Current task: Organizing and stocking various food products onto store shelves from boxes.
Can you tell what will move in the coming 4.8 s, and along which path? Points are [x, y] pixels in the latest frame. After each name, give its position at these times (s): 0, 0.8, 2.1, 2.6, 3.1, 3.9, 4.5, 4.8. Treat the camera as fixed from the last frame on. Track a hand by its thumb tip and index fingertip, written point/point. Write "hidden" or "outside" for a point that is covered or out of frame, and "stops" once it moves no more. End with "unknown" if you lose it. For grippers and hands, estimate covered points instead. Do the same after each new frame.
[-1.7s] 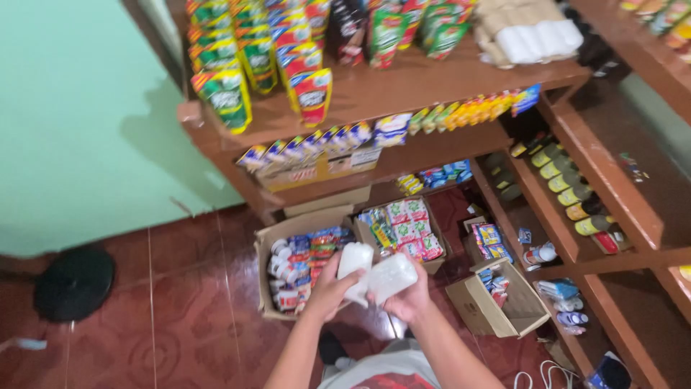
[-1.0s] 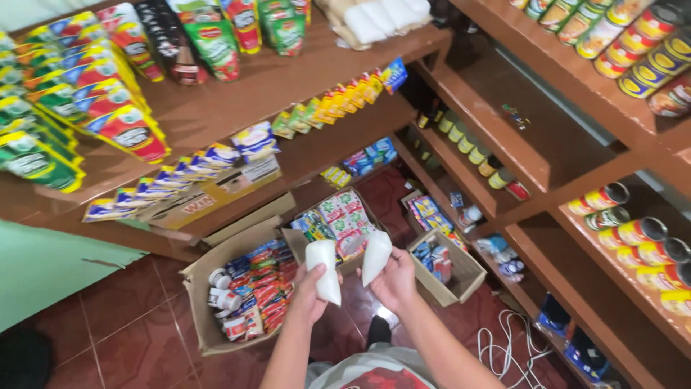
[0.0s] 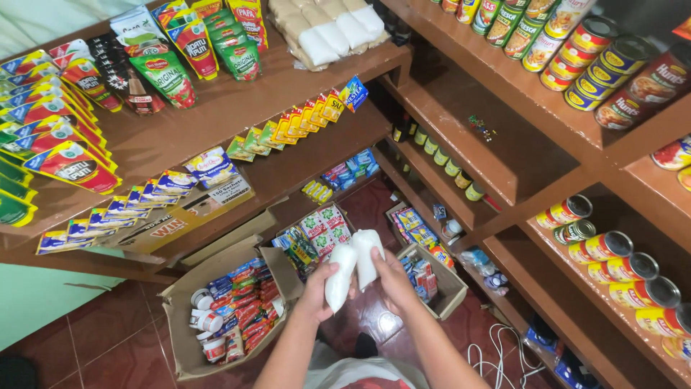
white sugar bag: [340, 276] [330, 165] [326, 42] [329, 28] [328, 39] [325, 45] [314, 52] [316, 52]
white sugar bag: [367, 256] [359, 166] [356, 50] [371, 39] [357, 37] [354, 39] [345, 40] [342, 39]
left hand: [334, 264]/[353, 258] [321, 153]/[328, 145] [324, 57]/[316, 43] [349, 38]/[343, 21] [335, 51]/[336, 38] [330, 58]/[291, 25] [321, 62]/[290, 35] [312, 43]/[295, 40]
right hand: [376, 249]/[364, 249] [364, 153]/[356, 154] [359, 36]/[350, 43] [380, 26]/[386, 27] [358, 32]/[365, 33] [355, 40]/[364, 37] [351, 57]/[357, 27] [345, 52]/[354, 26]

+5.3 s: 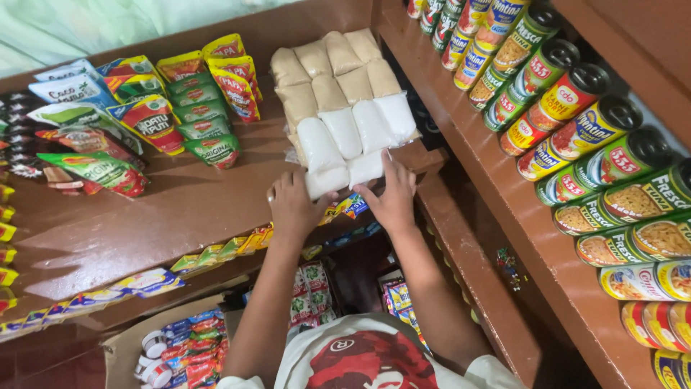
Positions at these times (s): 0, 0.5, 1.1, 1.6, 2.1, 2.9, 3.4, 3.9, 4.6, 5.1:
white sugar bag: [367, 168] [436, 207] stops
white sugar bag: hidden hidden [249, 385] [249, 385] [249, 385] [255, 381] outside outside [296, 330] [466, 210]
left hand: [335, 194]/[304, 171] [340, 206]/[302, 166] [352, 293]/[327, 254] [192, 386]/[169, 370] outside outside outside outside [269, 328]/[286, 330] [377, 247]/[348, 219]
right hand: [354, 189]/[386, 151] [358, 195]/[394, 156] [344, 246]/[320, 233] [251, 314]/[220, 345] outside outside outside outside [297, 363]/[290, 346] [501, 212]/[487, 206]

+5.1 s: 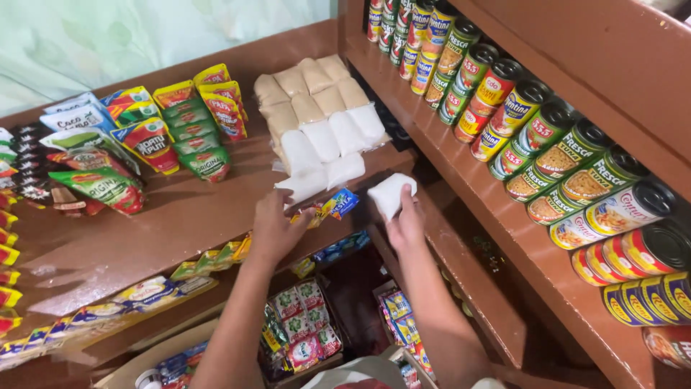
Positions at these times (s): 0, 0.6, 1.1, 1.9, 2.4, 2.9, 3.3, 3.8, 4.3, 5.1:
white sugar bag: [302, 186] [314, 185] [316, 184] [307, 195] [307, 195] [307, 195] [307, 195] [313, 191] [318, 188] [324, 192]
white sugar bag: [345, 170] [345, 170] [345, 170] [345, 170] [345, 170] [345, 170] [359, 169] [353, 175] [356, 174] [360, 174]
white sugar bag: [392, 194] [391, 159] [386, 156] [388, 161] [393, 155] [392, 160] [387, 164] [388, 162] [389, 160] [397, 159]
left hand: [311, 211]/[289, 194] [316, 199]/[291, 174] [317, 200]/[289, 175] [386, 178]/[382, 159] [388, 167]/[383, 163] [386, 172]/[386, 164] [379, 192]/[375, 179] [308, 200]/[283, 180] [315, 201]/[287, 180] [332, 212]/[285, 175]
right hand: [407, 187]/[400, 185] [386, 160]/[411, 146] [383, 154]/[412, 146] [407, 177]/[406, 169] [393, 174]/[384, 166] [412, 171]/[406, 172] [391, 175]/[407, 151] [362, 185]/[381, 161] [358, 182]/[382, 161] [342, 177]/[380, 147]

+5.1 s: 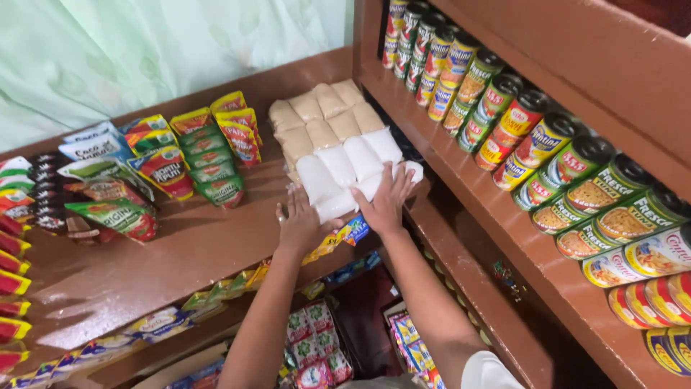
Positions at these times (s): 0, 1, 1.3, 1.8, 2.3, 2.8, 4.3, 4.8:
white sugar bag: [335, 205] [332, 201] [331, 201] [330, 202] [324, 195] [330, 194] [331, 204] [331, 204]
left hand: [343, 226]/[297, 189] [339, 218]/[295, 179] [341, 223]/[292, 179] [341, 220]/[306, 197] [334, 212]/[290, 173] [335, 210]/[285, 170] [357, 309]/[355, 297] [368, 330]/[400, 255]
right hand: [353, 191]/[390, 161] [371, 182]/[418, 170] [347, 186]/[394, 159] [335, 187]/[377, 157] [343, 190]/[386, 161] [358, 192]/[395, 171] [509, 291]/[477, 246] [385, 300]/[380, 272]

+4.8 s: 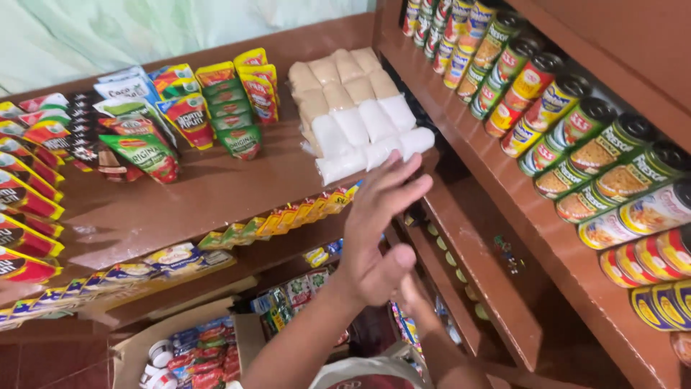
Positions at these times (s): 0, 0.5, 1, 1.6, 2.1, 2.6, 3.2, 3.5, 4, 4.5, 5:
left hand: [398, 248]/[425, 192] [308, 262]/[311, 261] [374, 232]/[379, 219] [371, 267]/[371, 231] [294, 331]/[285, 311] [291, 348]/[286, 344] [261, 386]/[258, 373] outside outside outside outside
right hand: [393, 261]/[389, 237] [473, 228]/[438, 218] [390, 244]/[373, 233] [381, 272]/[380, 276] [402, 268]/[368, 275] [341, 289]/[318, 298] [317, 339]/[281, 345] [336, 376]/[302, 372] outside outside outside

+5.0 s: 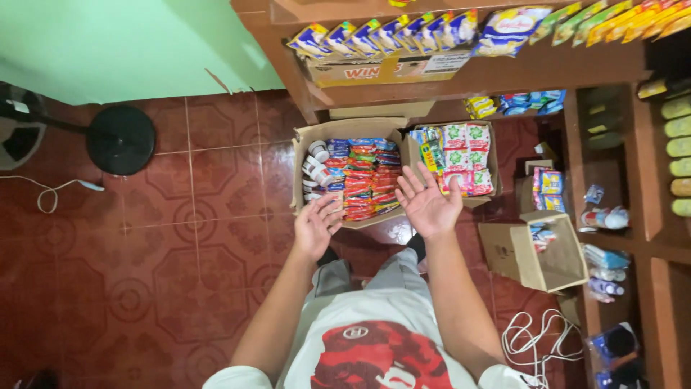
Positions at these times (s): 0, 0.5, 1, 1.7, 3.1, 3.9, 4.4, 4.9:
stack of red and white tubs: [316, 175] [316, 175] [316, 175] [314, 166] [322, 154] [330, 153] [332, 147] [341, 153]
left hand: [312, 201]/[332, 196] [279, 199]/[295, 193] [318, 188]/[322, 184] [318, 204]/[314, 188] [303, 148]/[305, 136] [316, 148]/[312, 133] [333, 158]/[318, 139] [312, 149]/[331, 141]
right hand: [456, 175]/[419, 162] [420, 171]/[386, 163] [373, 153]/[350, 149] [315, 173]/[320, 159] [326, 158]/[317, 152] [348, 150]/[336, 150] [333, 155]/[333, 142] [348, 159]/[349, 148]

